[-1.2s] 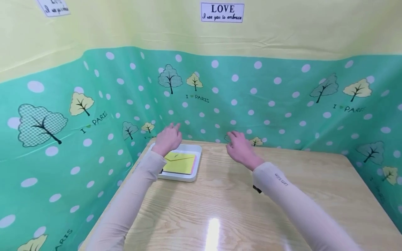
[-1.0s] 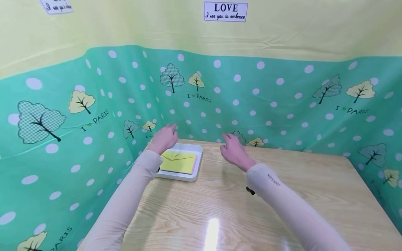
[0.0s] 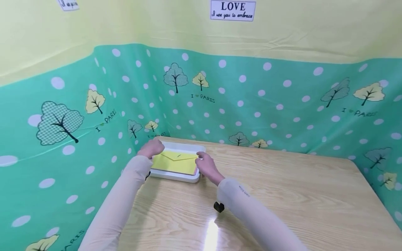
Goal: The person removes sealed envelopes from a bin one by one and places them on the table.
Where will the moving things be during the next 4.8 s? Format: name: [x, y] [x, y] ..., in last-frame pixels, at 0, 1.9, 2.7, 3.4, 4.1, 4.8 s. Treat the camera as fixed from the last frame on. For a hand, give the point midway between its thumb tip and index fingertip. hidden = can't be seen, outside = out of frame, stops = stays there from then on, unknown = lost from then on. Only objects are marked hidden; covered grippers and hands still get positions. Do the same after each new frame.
yellow envelope: [175, 162] [177, 162] [180, 159] [182, 159] [187, 158] [195, 156]
left hand: [157, 145] [159, 157] [160, 158] [161, 155] [166, 154] [174, 152]
right hand: [195, 157] [189, 168] [194, 165] [200, 161] [202, 164] [213, 162]

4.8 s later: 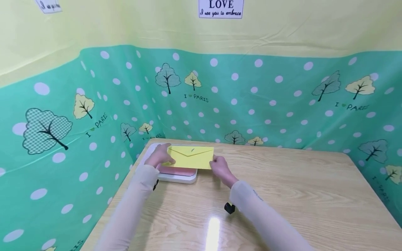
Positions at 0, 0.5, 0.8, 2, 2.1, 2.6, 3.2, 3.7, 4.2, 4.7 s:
yellow envelope: [190, 157] [197, 157] [201, 158] [218, 157] [219, 157] [223, 156] [229, 157] stops
left hand: [169, 153] [175, 155] [180, 157] [197, 155] [197, 155] [195, 170] [194, 177] [193, 179] stops
right hand: [209, 161] [216, 162] [221, 161] [241, 162] [242, 162] [247, 161] [251, 163] stops

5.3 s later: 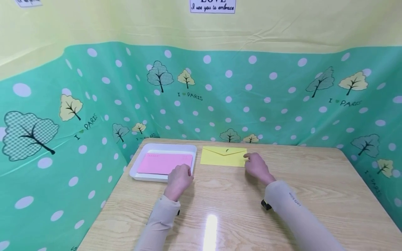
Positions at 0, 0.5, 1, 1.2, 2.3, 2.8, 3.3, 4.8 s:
left hand: [189, 180] [189, 180] [189, 180] [189, 180] [188, 180] [189, 177] [181, 165] [158, 147]
right hand: [245, 160] [235, 167] [235, 165] [234, 164] [239, 160] [236, 158] [231, 156] [204, 151]

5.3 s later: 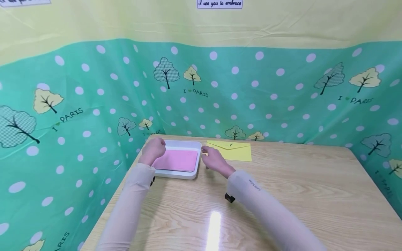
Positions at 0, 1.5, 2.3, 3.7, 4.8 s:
pink envelope: [173, 160] [172, 161] [173, 159] [176, 156] [185, 155]
left hand: [160, 146] [156, 160] [156, 160] [157, 161] [173, 156]
right hand: [200, 150] [187, 159] [185, 157] [189, 161] [199, 160]

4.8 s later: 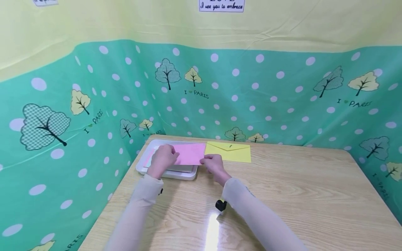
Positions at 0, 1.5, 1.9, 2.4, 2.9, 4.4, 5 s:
pink envelope: [185, 154] [197, 156] [201, 157] [206, 157] [210, 160] [223, 165] [226, 167]
left hand: [174, 156] [194, 178] stops
right hand: [199, 160] [218, 164] [222, 165] [227, 167] [232, 169] [247, 175] [250, 176]

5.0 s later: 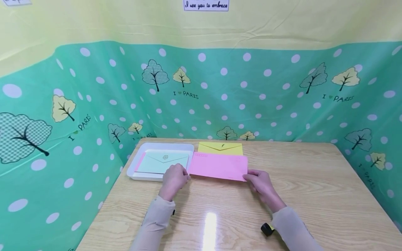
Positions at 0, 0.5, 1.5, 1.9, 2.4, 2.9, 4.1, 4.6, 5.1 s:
right hand: [243, 175] [244, 177] [245, 179] [245, 179] [245, 178] [246, 177] [241, 186] stops

